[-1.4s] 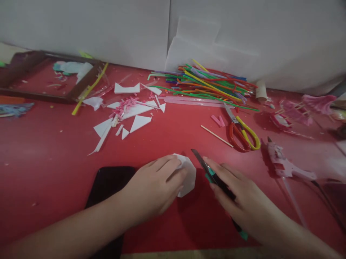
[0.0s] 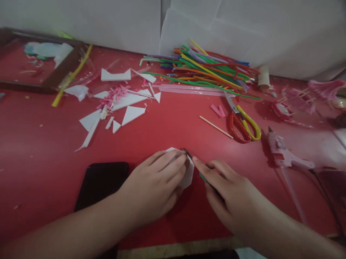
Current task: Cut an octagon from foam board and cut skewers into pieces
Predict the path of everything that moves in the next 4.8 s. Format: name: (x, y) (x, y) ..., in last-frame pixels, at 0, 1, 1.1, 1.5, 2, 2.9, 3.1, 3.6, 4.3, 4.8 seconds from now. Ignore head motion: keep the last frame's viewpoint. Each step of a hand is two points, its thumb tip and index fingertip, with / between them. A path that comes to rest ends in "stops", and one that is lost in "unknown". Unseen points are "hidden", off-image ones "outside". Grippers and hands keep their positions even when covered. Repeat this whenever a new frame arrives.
white foam board octagon: (177, 169) (178, 169) (178, 169) (178, 169) (178, 169) (240, 114) (230, 119) (199, 139) (194, 141) (192, 138)
black and teal utility knife: (212, 185) (214, 188) (214, 189) (218, 195) (232, 215) (259, 149) (253, 153) (229, 162) (228, 162) (227, 165)
thin white foam sliver: hidden hidden hidden hidden (203, 165) (203, 164) (187, 148) (146, 108) stops
left hand: (178, 183)/(188, 163) (179, 184)/(188, 163) (179, 184)/(188, 163) (180, 184)/(190, 162) (180, 185)/(190, 162) (216, 224)/(222, 188) (200, 181)/(203, 146) (188, 153)/(175, 105) (179, 145)/(166, 109) (177, 148)/(172, 116)
right hand: (211, 187)/(190, 163) (213, 187)/(190, 163) (214, 188)/(191, 164) (219, 196)/(195, 169) (233, 215)/(206, 185) (246, 132)/(256, 136) (241, 135)/(250, 139) (212, 150)/(221, 146) (212, 149)/(219, 140) (220, 147)/(222, 148)

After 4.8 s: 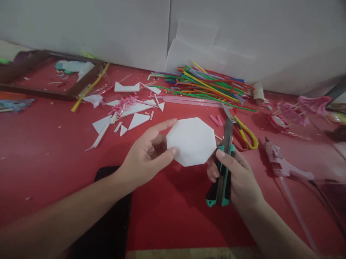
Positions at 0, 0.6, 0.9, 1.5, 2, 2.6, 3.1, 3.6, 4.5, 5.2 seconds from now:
white foam board octagon: (191, 142) (191, 141) (195, 138) (189, 150) (179, 160) (175, 169) (178, 171) stops
black and teal utility knife: (223, 168) (219, 171) (223, 168) (223, 170) (218, 172) (217, 175) (212, 180) (214, 180) (217, 181) (221, 187)
left hand: (177, 149)/(174, 122) (176, 144)/(174, 124) (189, 173)/(177, 120) (190, 182)/(187, 134) (191, 204)/(183, 165) (185, 196)/(184, 164) (179, 189)/(187, 164) (180, 189)/(189, 167) (183, 187)/(190, 166) (185, 186)/(191, 166)
right hand: (216, 150)/(219, 152) (203, 160)/(213, 157) (207, 157)/(217, 152) (206, 163)/(214, 152) (200, 160)/(204, 158) (210, 173)/(200, 151) (212, 183)/(192, 163) (213, 183)/(192, 162) (217, 185)/(193, 163) (220, 190)/(196, 166)

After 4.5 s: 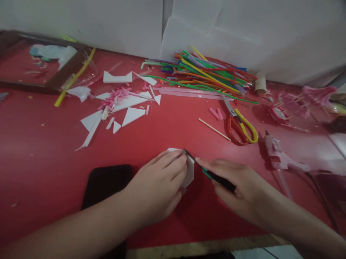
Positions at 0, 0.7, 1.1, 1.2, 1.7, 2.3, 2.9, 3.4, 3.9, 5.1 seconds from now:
white foam board octagon: (177, 169) (178, 169) (178, 168) (178, 169) (177, 169) (188, 197) (188, 197) (185, 196) (181, 177) (191, 174)
black and teal utility knife: (217, 178) (222, 185) (229, 195) (230, 197) (253, 194) (232, 156) (238, 154) (215, 111) (182, 104) (187, 107)
wooden skewer: (215, 129) (215, 129) (215, 129) (215, 129) (215, 129) (215, 129) (215, 129) (215, 129) (215, 129) (230, 131)
left hand: (183, 185)/(189, 163) (185, 184)/(190, 163) (186, 185)/(191, 162) (186, 185)/(192, 162) (184, 187)/(189, 166) (205, 192)/(206, 171) (155, 130)/(151, 112) (192, 230)/(199, 184) (187, 196)/(192, 170) (192, 208)/(203, 189)
right hand: (217, 181)/(192, 161) (220, 186)/(196, 164) (227, 195)/(200, 170) (228, 197)/(201, 172) (243, 193)/(226, 164) (219, 139)/(222, 137) (227, 137)/(226, 133) (203, 120)/(201, 105) (192, 107)/(190, 98) (230, 132)/(221, 130)

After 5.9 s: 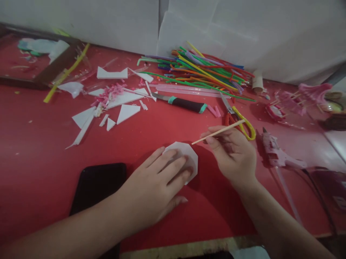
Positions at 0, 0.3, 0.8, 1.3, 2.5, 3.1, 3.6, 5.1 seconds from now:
wooden skewer: (218, 132) (214, 134) (213, 137) (215, 143) (214, 142) (213, 144) (211, 145) (215, 144)
left hand: (187, 195)/(193, 172) (182, 186)/(189, 175) (180, 187)/(192, 170) (181, 183)/(191, 166) stops
right hand: (208, 138)/(209, 132) (204, 141)/(204, 134) (203, 145)/(205, 140) (204, 148)/(204, 149) (202, 149)/(202, 149) stops

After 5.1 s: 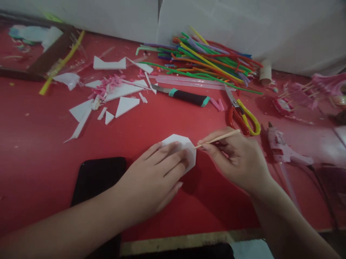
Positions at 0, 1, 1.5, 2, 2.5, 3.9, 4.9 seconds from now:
white foam board octagon: (179, 154) (179, 154) (179, 154) (179, 154) (175, 157) (184, 160) (184, 160)
wooden skewer: (217, 139) (212, 142) (213, 143) (214, 144) (238, 132) (216, 133) (211, 134)
left hand: (181, 179)/(189, 162) (182, 179)/(190, 162) (182, 179)/(189, 162) (179, 179)/(186, 164) (187, 193)/(183, 152) (194, 218)/(193, 172) (190, 215)/(195, 171)
right hand: (204, 146)/(203, 146) (203, 145)/(201, 149) (204, 146)/(201, 150) (205, 148)/(200, 150) (213, 139)/(216, 133) (203, 140)/(202, 137) (201, 141)/(199, 142)

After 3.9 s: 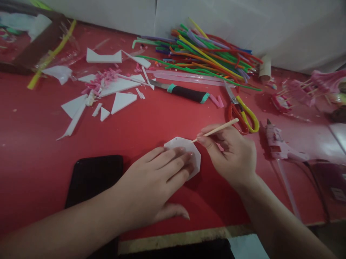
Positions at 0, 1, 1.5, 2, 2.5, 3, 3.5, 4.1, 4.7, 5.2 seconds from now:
right hand: (202, 137)/(201, 134) (200, 138)/(199, 139) (201, 136)/(202, 137) (198, 137)/(200, 138) (197, 138)/(199, 140) (197, 137)/(200, 141) (198, 135)/(204, 139) (198, 137)/(202, 140) stops

